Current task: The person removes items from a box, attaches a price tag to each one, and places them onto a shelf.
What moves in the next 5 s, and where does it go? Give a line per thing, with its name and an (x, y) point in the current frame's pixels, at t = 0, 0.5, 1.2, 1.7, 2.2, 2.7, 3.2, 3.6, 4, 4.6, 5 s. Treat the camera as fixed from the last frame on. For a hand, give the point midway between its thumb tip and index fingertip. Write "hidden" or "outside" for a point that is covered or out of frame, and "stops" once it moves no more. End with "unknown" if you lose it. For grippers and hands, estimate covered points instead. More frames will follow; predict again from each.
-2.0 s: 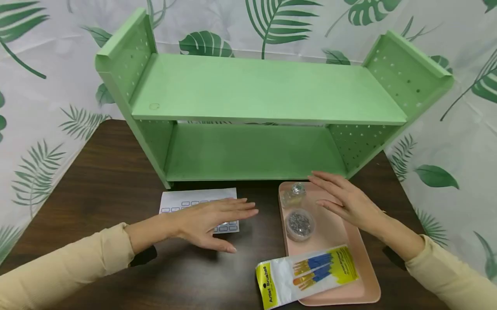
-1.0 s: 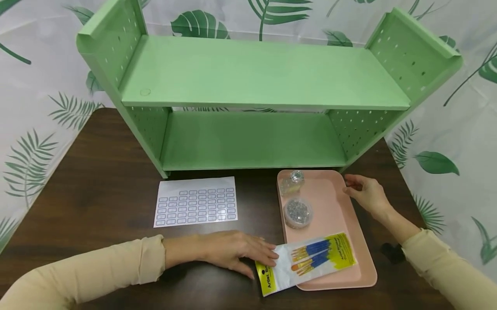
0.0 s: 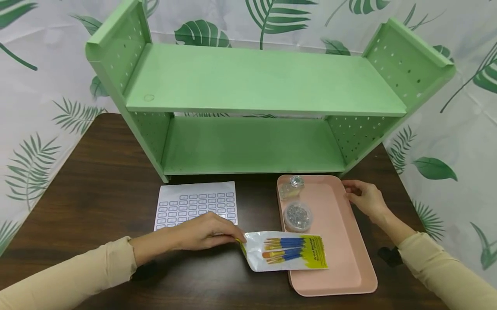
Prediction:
yellow and clear pack of artist brushes: (283, 251) (248, 246) (216, 253) (208, 253) (203, 251) stops
left hand: (242, 241) (199, 231) (171, 236) (166, 241) (162, 244) (162, 201) (164, 189) stops
right hand: (347, 188) (346, 189) (345, 189) (344, 190) (344, 190) (344, 189) (344, 190) (344, 190) (344, 190) (353, 180) (305, 169)

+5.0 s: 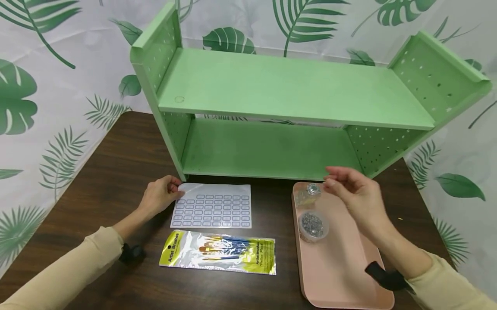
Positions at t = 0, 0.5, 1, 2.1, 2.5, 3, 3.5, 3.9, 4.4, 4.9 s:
white sheet of price labels: (212, 206) (212, 206) (211, 206) (211, 207) (211, 208) (216, 206) (223, 209) (226, 212) stops
small blue-bordered price sticker: (200, 196) (200, 196) (200, 196) (199, 197) (199, 197) (204, 196) (212, 197) (214, 198) stops
left hand: (182, 189) (183, 189) (182, 190) (181, 188) (182, 190) (187, 190) (195, 189) (198, 189) (201, 188) (203, 189)
right hand: (327, 176) (262, 191) (254, 188) (252, 190) (254, 191) (260, 185) (228, 186) (216, 194) stops

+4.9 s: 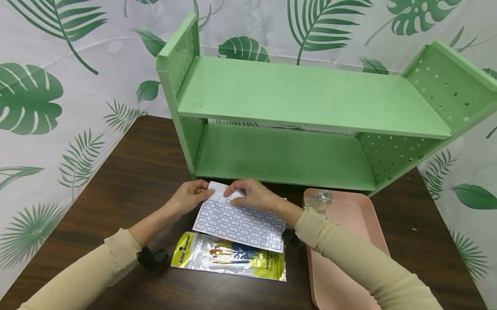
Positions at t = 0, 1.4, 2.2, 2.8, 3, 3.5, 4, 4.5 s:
white sheet of price labels: (241, 217) (243, 216) (244, 217) (242, 220) (243, 220) (244, 221) (240, 219) (224, 210)
small blue-bordered price sticker: (229, 201) (231, 202) (231, 202) (232, 203) (232, 203) (233, 203) (234, 200) (251, 201)
left hand: (215, 192) (217, 192) (219, 193) (219, 194) (219, 194) (219, 194) (215, 194) (198, 192)
right hand: (229, 200) (233, 200) (234, 201) (234, 202) (234, 203) (235, 201) (237, 196) (252, 197)

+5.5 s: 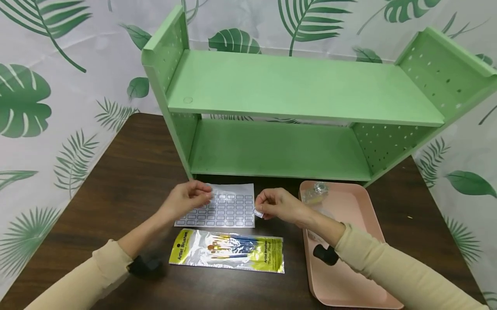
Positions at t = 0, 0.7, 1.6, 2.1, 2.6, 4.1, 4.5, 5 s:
small blue-bordered price sticker: (259, 214) (258, 222) (255, 230) (252, 237) (253, 239) (254, 240) hidden hidden
left hand: (213, 194) (256, 218) (253, 227) (250, 243) (250, 244) (248, 244) (242, 237) (206, 191)
right hand: (259, 208) (259, 216) (263, 228) (260, 242) stops

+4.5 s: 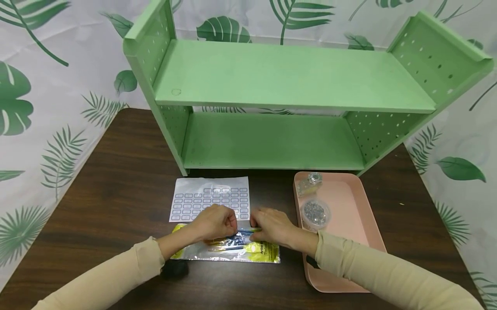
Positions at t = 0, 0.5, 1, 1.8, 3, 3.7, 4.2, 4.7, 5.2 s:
yellow and clear pack of artist brushes: (225, 244) (225, 244) (225, 244) (223, 245) (227, 242) (232, 228) (244, 207) (268, 170) (291, 98)
left hand: (237, 231) (199, 186) (171, 149) (178, 142) stops
right hand: (255, 233) (255, 234) (255, 235) (254, 235) (257, 235) (265, 222) (281, 206) (310, 173) (335, 107)

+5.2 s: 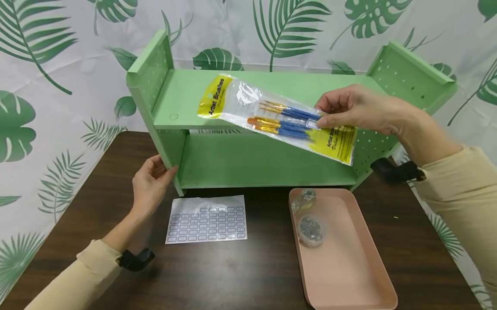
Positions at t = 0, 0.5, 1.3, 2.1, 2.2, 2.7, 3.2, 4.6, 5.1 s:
yellow and clear pack of artist brushes: (278, 117) (275, 92) (272, 92) (272, 90) (271, 90) (271, 94) stops
small blue-bordered price sticker: (312, 124) (305, 94) (298, 94) stops
left hand: (174, 163) (174, 164) (174, 165) (175, 165) (174, 165) (174, 164) (175, 164) (167, 173) (211, 203)
right hand: (319, 124) (313, 94) (305, 93) (301, 90) (300, 89) (304, 84) (329, 85) (366, 196) (361, 198)

